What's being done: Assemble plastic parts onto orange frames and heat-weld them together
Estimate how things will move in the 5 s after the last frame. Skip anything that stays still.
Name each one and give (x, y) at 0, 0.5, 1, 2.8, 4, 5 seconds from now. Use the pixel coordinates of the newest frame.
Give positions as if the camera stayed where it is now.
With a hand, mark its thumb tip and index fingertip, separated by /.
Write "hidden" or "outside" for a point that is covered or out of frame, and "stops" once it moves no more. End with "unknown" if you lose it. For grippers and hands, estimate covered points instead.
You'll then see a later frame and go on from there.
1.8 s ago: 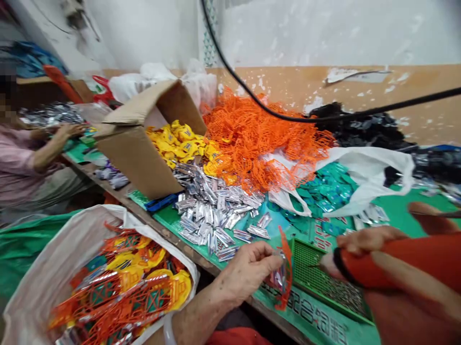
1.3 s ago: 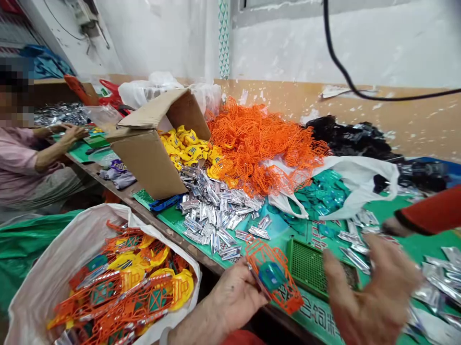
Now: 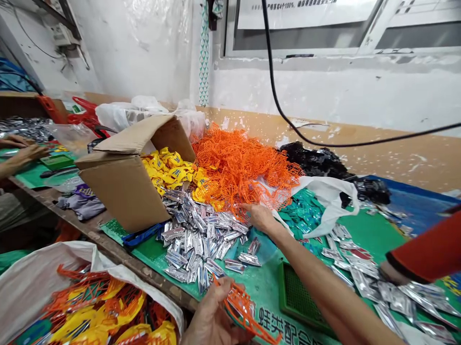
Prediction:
orange plastic frame: (243, 310) (245, 307) (247, 312) (233, 322) (244, 296) (231, 289)
silver plastic part: hidden hidden hidden hidden (262, 268) (253, 297)
left hand: (232, 279)/(232, 285) (237, 278)/(237, 286) (237, 281)/(238, 288) (226, 290)/(228, 295) (224, 272)/(230, 277) (216, 284)/(219, 263)
right hand: (244, 217)/(244, 210) (242, 214)/(245, 210) (242, 211)/(246, 208) (240, 206)/(241, 205) (263, 287)/(257, 260) (268, 308)/(256, 318)

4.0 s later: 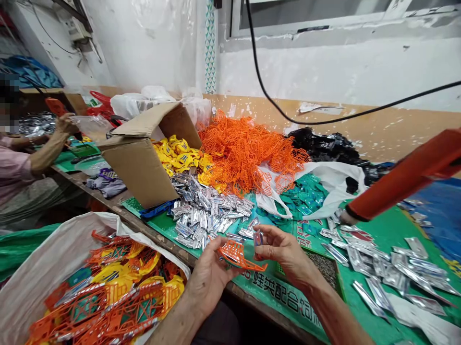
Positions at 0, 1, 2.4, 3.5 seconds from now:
orange plastic frame: (238, 256) (228, 250) (213, 253) (233, 172)
silver plastic part: (258, 239) (248, 259) stops
left hand: (222, 237)/(227, 241) (215, 245)/(219, 230) (204, 234)/(207, 236) (253, 160)/(253, 160)
right hand: (255, 249)/(253, 230) (258, 265)/(247, 270) (224, 197)/(221, 184) (245, 163)/(245, 158)

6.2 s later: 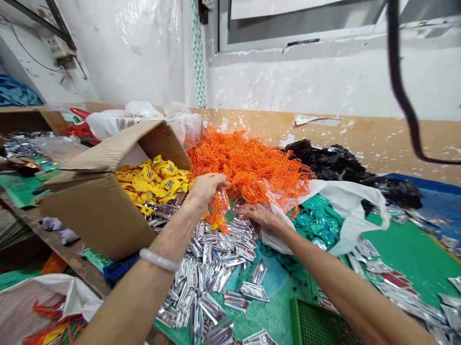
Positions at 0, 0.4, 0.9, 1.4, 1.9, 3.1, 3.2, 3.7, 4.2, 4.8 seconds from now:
orange plastic frame: (220, 208) (239, 315) outside outside outside outside outside outside outside outside
silver plastic part: hidden (255, 220) (308, 322) outside outside outside outside outside outside outside
left hand: (227, 180)/(228, 184) (224, 253)/(226, 265) outside/(236, 341) outside outside outside outside outside outside outside
right hand: (238, 212)/(237, 210) (246, 224)/(245, 226) (301, 344)/(286, 301) outside outside outside outside outside outside outside

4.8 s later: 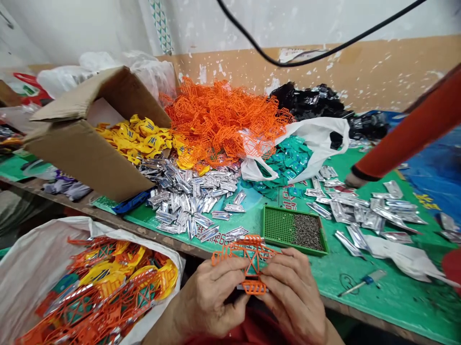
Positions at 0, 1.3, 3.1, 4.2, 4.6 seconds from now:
orange electric screwdriver: (411, 132) (411, 132) (411, 132) (355, 158) (357, 172)
orange plastic frame: (248, 264) (248, 264) (241, 264) (250, 245) hidden
silver plastic part: (249, 287) hidden (240, 257) (248, 241) hidden
left hand: (243, 291)/(253, 282) (232, 288)/(245, 293) (241, 263)/(252, 257) (253, 241)/(259, 251) unknown
right hand: (262, 286)/(260, 283) (259, 286)/(258, 288) (365, 140)/outside (315, 187)/(322, 162) (310, 201)/(319, 178)

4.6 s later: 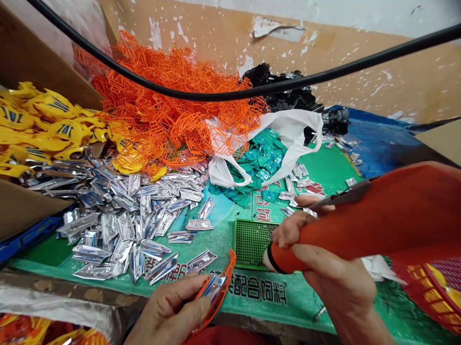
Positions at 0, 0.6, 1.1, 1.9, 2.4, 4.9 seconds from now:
orange electric screwdriver: (375, 218) (384, 228) outside hidden hidden (382, 215)
right hand: (296, 244)/(303, 201) (288, 249)/(294, 221) (335, 254)/(341, 195) unknown

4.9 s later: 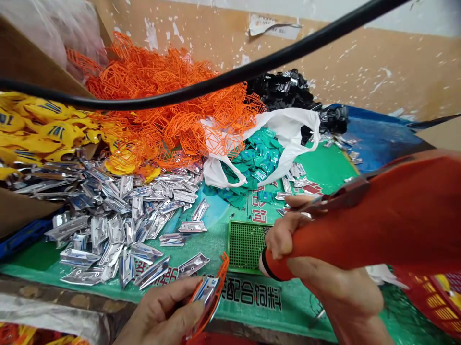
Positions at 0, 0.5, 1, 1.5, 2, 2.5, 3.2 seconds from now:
orange plastic frame: hidden hidden (208, 307) (202, 314) (195, 327) (199, 326) (201, 326)
silver plastic part: hidden hidden (206, 295) (203, 302) (200, 310) (205, 307) (208, 307)
right hand: (290, 257)/(285, 208) (283, 257)/(282, 204) (281, 262)/(284, 207) (343, 297)/(339, 201) unknown

